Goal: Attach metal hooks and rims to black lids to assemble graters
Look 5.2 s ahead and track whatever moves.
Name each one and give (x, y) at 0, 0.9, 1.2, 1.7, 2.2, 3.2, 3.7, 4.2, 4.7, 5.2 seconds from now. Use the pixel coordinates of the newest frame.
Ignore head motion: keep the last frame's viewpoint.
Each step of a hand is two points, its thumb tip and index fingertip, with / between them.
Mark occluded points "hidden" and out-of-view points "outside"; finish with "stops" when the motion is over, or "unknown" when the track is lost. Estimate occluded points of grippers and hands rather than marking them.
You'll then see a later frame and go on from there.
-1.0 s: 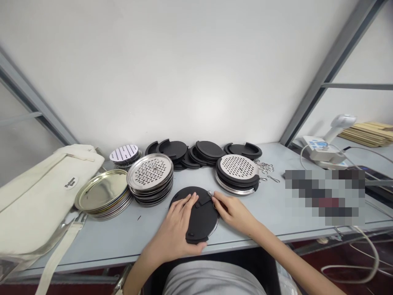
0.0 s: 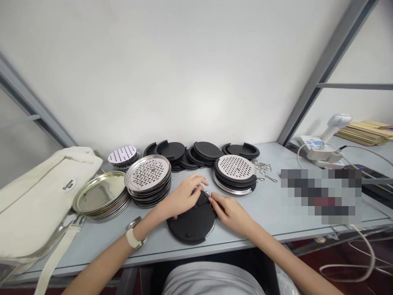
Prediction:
left hand: (202, 186)/(210, 186) (208, 188)/(210, 185) (210, 191)/(212, 190) (208, 191)/(212, 191) (209, 191)/(212, 193) (213, 193)/(212, 194) (209, 195)/(211, 195) (210, 193)/(213, 194) (211, 191)/(213, 193) (213, 192)/(213, 193)

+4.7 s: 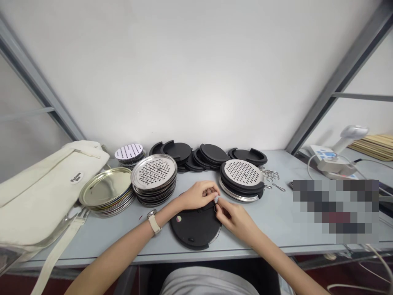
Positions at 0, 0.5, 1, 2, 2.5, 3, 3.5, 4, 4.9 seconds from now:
right hand: (217, 208)/(223, 216) (218, 209)/(225, 218) (217, 209)/(224, 219) (218, 206)/(217, 211) (215, 207)/(217, 212) (217, 206)/(216, 211) (217, 207)/(217, 214) (217, 205)/(217, 213) (217, 207)/(220, 218)

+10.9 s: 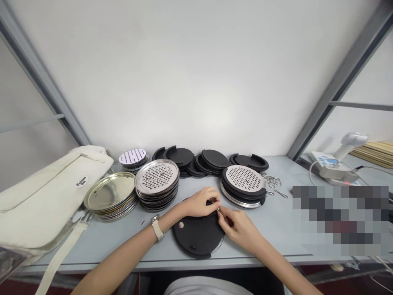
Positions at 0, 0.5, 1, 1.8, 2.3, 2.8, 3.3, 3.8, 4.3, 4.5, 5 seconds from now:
small metal hook: (218, 209) (218, 208) (225, 219) (226, 216) (223, 211) (217, 205) (218, 205) stops
left hand: (221, 203)/(217, 207) (215, 195)/(214, 202) (214, 193)/(212, 200) (212, 191)/(212, 196) (208, 213)/(215, 203) (207, 214)/(218, 204) (206, 214)/(218, 203) (206, 213)/(219, 206) stops
right hand: (218, 214)/(226, 225) (219, 215)/(229, 226) (227, 226)/(240, 237) (229, 217)/(233, 228) (227, 213)/(230, 223) (221, 211)/(223, 220) (220, 211)/(225, 220) (220, 213)/(218, 217) (220, 214)/(221, 220) (220, 212)/(222, 221) (221, 213)/(223, 223)

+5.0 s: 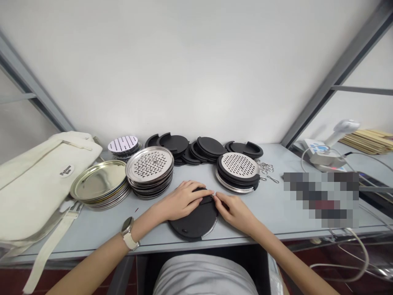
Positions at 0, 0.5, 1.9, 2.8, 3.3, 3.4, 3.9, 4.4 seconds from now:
round black lid with perforated metal plate: (193, 212) (193, 212) (193, 212) (197, 212) (222, 189) (223, 188) (221, 194) (248, 165)
left hand: (200, 199)/(214, 193) (201, 198)/(213, 195) (195, 190)/(205, 190) (183, 175)/(193, 182) (200, 194)/(201, 175) (200, 195)/(201, 178) (197, 189)/(198, 181) (191, 184)/(195, 180)
right hand: (214, 199)/(217, 208) (215, 203)/(219, 212) (216, 202)/(216, 208) (195, 240)/(193, 206) (236, 196)/(226, 183) (238, 193)/(230, 183) (225, 203)/(223, 191) (258, 156)/(254, 162)

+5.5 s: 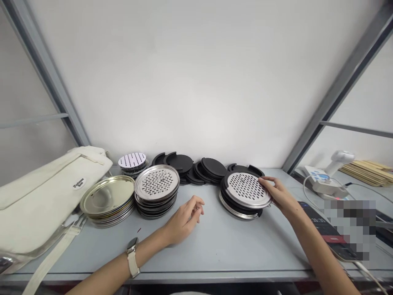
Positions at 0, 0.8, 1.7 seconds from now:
right hand: (256, 180)/(259, 179) (261, 180)/(261, 174) (257, 181)/(250, 177)

